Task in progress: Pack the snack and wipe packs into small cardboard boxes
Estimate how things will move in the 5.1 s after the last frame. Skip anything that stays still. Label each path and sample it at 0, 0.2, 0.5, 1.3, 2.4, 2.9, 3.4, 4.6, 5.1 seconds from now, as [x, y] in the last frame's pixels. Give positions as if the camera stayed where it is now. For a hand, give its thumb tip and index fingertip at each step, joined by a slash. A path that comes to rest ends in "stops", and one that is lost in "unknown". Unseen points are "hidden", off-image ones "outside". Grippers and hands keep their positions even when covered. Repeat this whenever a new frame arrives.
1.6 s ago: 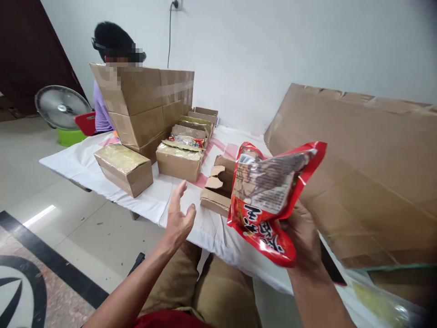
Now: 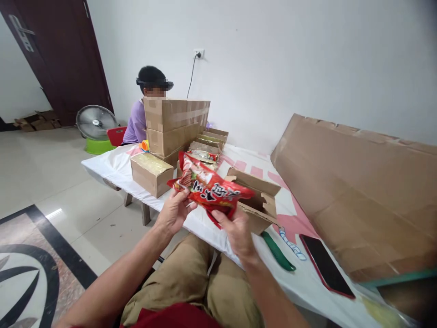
red snack pack: [208, 190] [196, 201] [194, 188] [193, 180] [195, 174] [201, 173] [204, 171] [213, 166] [213, 166]
left hand: [190, 189]/[187, 187] [178, 204]/[176, 202] [187, 198]/[182, 191] [191, 194]/[183, 183] [195, 190]/[185, 178] [195, 189]/[186, 177] [198, 183]/[190, 171] [195, 186]/[194, 175] [229, 204]/[221, 191]
right hand: [212, 208]/[214, 199] [200, 215]/[201, 209] [197, 200]/[201, 198] [202, 193]/[209, 187] [205, 190]/[209, 186] unknown

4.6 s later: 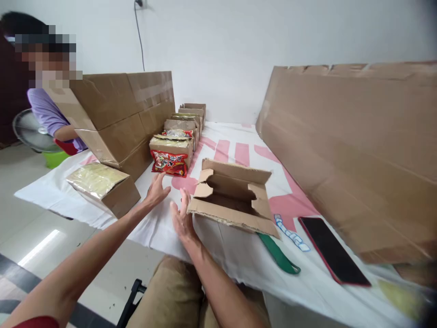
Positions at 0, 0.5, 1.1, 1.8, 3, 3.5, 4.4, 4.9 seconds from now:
small taped cardboard box: [231, 198] [234, 198] [169, 172] [152, 166] stops
small taped cardboard box: [104, 189] [104, 189] [104, 189] [104, 189] [220, 223] [225, 224] [218, 225] [221, 222]
green utility knife: [278, 253] [278, 253] [278, 253] [278, 253] [280, 261] [300, 245] [214, 209] [249, 218]
left hand: [170, 187]/[166, 173] [206, 210]/[198, 190] [153, 181]/[146, 175] [113, 201]/[113, 189] [184, 216]/[182, 208] [192, 208]/[198, 195] [187, 214]/[198, 194] [185, 214]/[194, 195]
right hand: [173, 208]/[175, 193] [279, 241]/[287, 225] [189, 187]/[193, 178] [171, 198]/[172, 195] [266, 255]/[265, 240] [303, 252]/[295, 243] [214, 212]/[208, 203] [253, 222]/[255, 222]

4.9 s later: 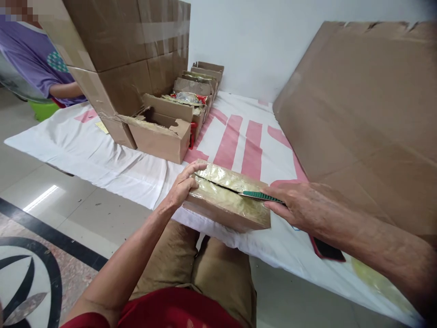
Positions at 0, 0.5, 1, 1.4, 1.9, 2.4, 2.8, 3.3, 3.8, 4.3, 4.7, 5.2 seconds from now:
small taped cardboard box: [228, 197] [226, 197] [229, 199] [227, 199] [222, 196] [230, 201] [229, 199] [232, 197] [231, 197] [231, 189] [236, 174] [236, 174]
green utility knife: [261, 196] [333, 208] [273, 227] hidden hidden hidden [274, 230] stops
green and white drink carton: hidden hidden hidden hidden hidden [227, 198] [227, 198] [217, 191] [217, 191] [258, 166] [264, 182] [220, 168]
left hand: [195, 185]/[205, 168] [195, 184]/[203, 167] [191, 190]/[190, 178] [196, 192]/[191, 178] [192, 195]/[187, 178] [200, 207]/[207, 198] [198, 209]/[206, 201] [199, 208]/[208, 200] [214, 227]/[207, 199] [212, 209]/[210, 184] [242, 230]/[218, 177] [177, 173]/[180, 158]
right hand: [265, 200]/[265, 201] [339, 200]/[330, 201] [268, 222]/[266, 214] [253, 210]/[252, 196] [237, 197]/[249, 193] [249, 214]/[238, 210] [241, 182]/[237, 168] [228, 199]/[222, 193] [220, 194]/[219, 194] [252, 169]/[252, 151] [259, 183]/[263, 166] [250, 180]/[246, 165]

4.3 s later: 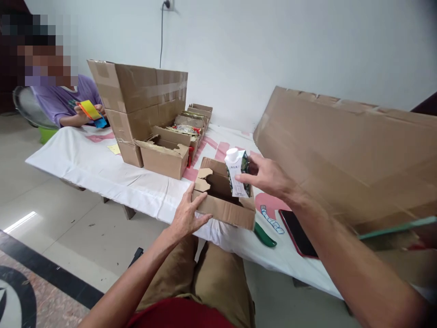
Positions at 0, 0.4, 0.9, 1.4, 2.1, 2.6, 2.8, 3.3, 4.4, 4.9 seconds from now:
small taped cardboard box: [223, 196] [225, 184] [225, 184] [225, 184] [225, 184] [225, 184] [225, 184] [230, 179] [225, 191] [171, 193]
green and white drink carton: [238, 172] [240, 180] [214, 168] [187, 123] [159, 174] [161, 172] [157, 172] stops
left hand: [208, 212]/[206, 192] [230, 215]/[213, 179] [191, 170]/[188, 166] [154, 114]/[160, 120] [151, 168]/[146, 171] [150, 167]/[148, 169] [158, 183]/[157, 175] [209, 175]/[201, 160] [200, 171]/[200, 172] [138, 179]/[145, 180]
right hand: [234, 175]/[235, 164] [237, 179]/[241, 173] [228, 170]/[229, 169] [205, 116]/[199, 132] [163, 174]/[168, 179] [164, 182]/[165, 180] [177, 208]/[175, 206] [253, 211]/[265, 195] [233, 214]/[252, 184] [190, 213]/[192, 183]

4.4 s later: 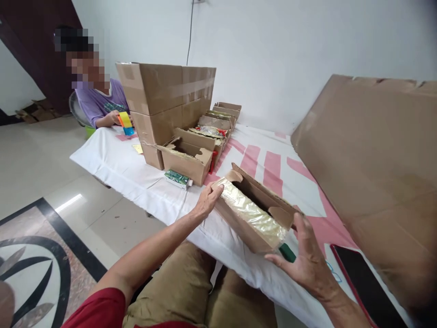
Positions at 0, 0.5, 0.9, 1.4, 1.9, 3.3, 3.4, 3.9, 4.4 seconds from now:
small taped cardboard box: [254, 211] [187, 208] [167, 186] [173, 183] [174, 185] [169, 185] [168, 185] [171, 181] [172, 182]
left hand: [223, 183]/[224, 183] [154, 189]/[161, 189] [140, 171]/[144, 178] [145, 169]/[148, 176] [147, 189]/[139, 179] [164, 198]/[153, 196] [164, 198]/[153, 196] [170, 196]/[156, 195] [171, 197]/[158, 194]
right hand: [264, 247]/[298, 213] [208, 237]/[214, 203] [186, 199]/[188, 173] [186, 205]/[201, 177] [188, 211]/[203, 183] [187, 216]/[197, 190] stops

